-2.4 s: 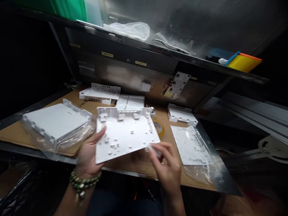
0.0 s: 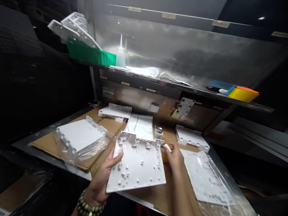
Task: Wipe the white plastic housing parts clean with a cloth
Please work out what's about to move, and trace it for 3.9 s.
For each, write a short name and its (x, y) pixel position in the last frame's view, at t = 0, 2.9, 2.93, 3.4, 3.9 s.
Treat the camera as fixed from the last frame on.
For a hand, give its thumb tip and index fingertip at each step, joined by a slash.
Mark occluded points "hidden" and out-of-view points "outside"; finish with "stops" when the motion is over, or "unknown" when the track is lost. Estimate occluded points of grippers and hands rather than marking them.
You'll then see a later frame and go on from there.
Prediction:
white plastic housing panel: (137, 163) (198, 192) (198, 192) (145, 174) (137, 164)
clear plastic bag: hidden (143, 133) (143, 133) (149, 136) (145, 135)
right hand: (167, 142)/(170, 144) outside/(219, 205) outside/(218, 205) (176, 165)/(165, 161) (162, 151)/(152, 151)

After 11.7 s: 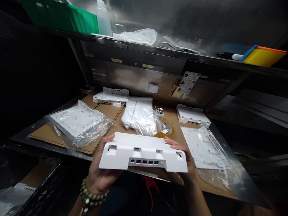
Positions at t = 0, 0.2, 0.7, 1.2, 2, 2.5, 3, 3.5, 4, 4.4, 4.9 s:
white plastic housing panel: (143, 154) (142, 148) (136, 145) (135, 148) (113, 140) (113, 140) (111, 138) (110, 138) (111, 136) (111, 130) (119, 130)
small white cloth wad: (165, 131) hidden hidden hidden (164, 128) (171, 116) (167, 105) (164, 108) (163, 109) (160, 108) (111, 140)
left hand: (115, 138)/(124, 136) (114, 140)/(126, 135) (94, 135)/(118, 131) (113, 138)/(116, 136) (104, 148)/(106, 143) (106, 150)/(108, 143) (104, 146)/(103, 140) (104, 145)/(103, 139) (106, 145)/(105, 137) (107, 142)/(107, 133) (116, 144)/(120, 135)
right hand: (171, 157)/(172, 149) (172, 151)/(173, 140) (179, 161)/(170, 150) (174, 159)/(167, 149) (163, 129)/(164, 129) (169, 115)/(170, 114) (166, 104)/(167, 104) (164, 108)/(166, 108) (162, 109)/(163, 108) (162, 108)/(161, 109) (120, 145)/(116, 140)

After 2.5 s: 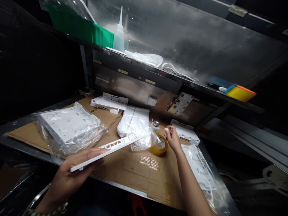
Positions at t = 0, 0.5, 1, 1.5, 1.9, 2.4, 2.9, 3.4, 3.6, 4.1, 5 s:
white plastic housing panel: (110, 150) (109, 148) (108, 147) (109, 145) (111, 139) (118, 141) (123, 143) (123, 144) (121, 148) (128, 147) (123, 152)
small white cloth wad: (167, 131) (164, 120) (160, 122) (160, 123) (157, 122) (114, 152) (128, 147) (128, 150) (149, 133) (170, 129) (163, 134)
left hand: (101, 160)/(105, 153) (100, 156)/(100, 149) (100, 155)/(100, 148) (102, 156)/(104, 147) (104, 152)/(108, 143) (112, 155)/(120, 146) (116, 158)/(123, 149) (112, 160)/(122, 153) (112, 162)/(120, 156) (114, 161)/(121, 157) (108, 167)/(121, 163)
right hand: (165, 129)/(166, 128) (163, 118)/(164, 119) (161, 122)/(163, 122) (158, 123)/(159, 121) (159, 122)/(157, 122) (120, 158)/(118, 152) (126, 155)/(123, 152) (135, 148)/(133, 145) (149, 137)/(147, 136) (167, 131)/(165, 131) (161, 138)/(158, 136)

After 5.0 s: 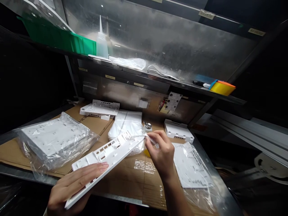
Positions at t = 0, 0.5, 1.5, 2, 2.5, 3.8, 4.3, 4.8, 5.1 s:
white plastic housing panel: (108, 160) (109, 159) (118, 158) (126, 148) (118, 151) (102, 152) (102, 165) (107, 177) (117, 168)
small white cloth wad: (146, 136) (147, 137) (150, 143) hidden hidden (150, 155) (155, 153) (150, 143) (146, 140)
left hand: (92, 178)/(104, 172) (93, 175)/(104, 171) (100, 178)/(111, 172) (81, 148)/(105, 137) (101, 145)/(103, 134) (68, 150)/(82, 138) (70, 158)/(79, 146) (78, 169)/(86, 155) (94, 168)/(94, 148)
right hand: (147, 140)/(144, 138) (147, 139)/(145, 138) (151, 145)/(149, 140) unknown

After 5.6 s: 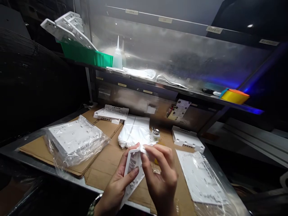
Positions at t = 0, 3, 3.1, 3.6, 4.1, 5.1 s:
white plastic housing panel: (134, 171) (176, 209) (182, 211) (197, 210) (168, 175) hidden
small white cloth wad: (143, 149) (161, 154) stops
left hand: (137, 165)/(133, 146) (148, 166)/(148, 164) (151, 164)/(151, 162) (148, 151)/(141, 144) (148, 146)/(144, 145) (140, 137)/(139, 135)
right hand: (148, 153)/(146, 147) outside outside outside (182, 202)/(177, 189) unknown

